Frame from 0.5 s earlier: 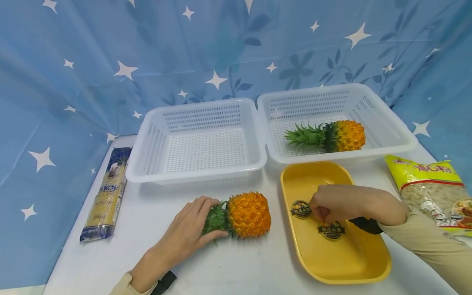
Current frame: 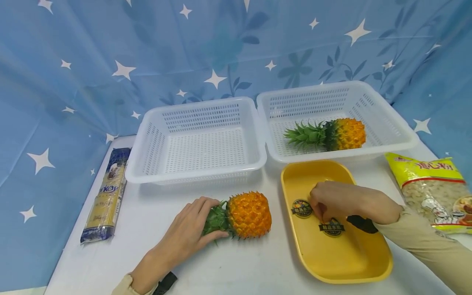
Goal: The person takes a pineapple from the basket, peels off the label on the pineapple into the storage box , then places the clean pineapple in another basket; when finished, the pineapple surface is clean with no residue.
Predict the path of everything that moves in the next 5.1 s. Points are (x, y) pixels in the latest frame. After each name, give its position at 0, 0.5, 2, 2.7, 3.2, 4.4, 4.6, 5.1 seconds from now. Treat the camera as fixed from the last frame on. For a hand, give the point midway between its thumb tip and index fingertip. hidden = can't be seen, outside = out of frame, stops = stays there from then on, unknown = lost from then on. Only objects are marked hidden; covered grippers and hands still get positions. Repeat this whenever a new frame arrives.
orange pineapple with green leaves: (240, 216) (240, 216) (239, 222) (239, 222) (241, 218) (327, 92) (336, 93) (328, 98)
left hand: (227, 220) (227, 221) (226, 223) (226, 223) (218, 211) (291, 175) (291, 165) (291, 147)
right hand: (327, 222) (331, 231) (247, 223) (247, 223) (253, 221) (349, 100) (357, 97) (348, 100)

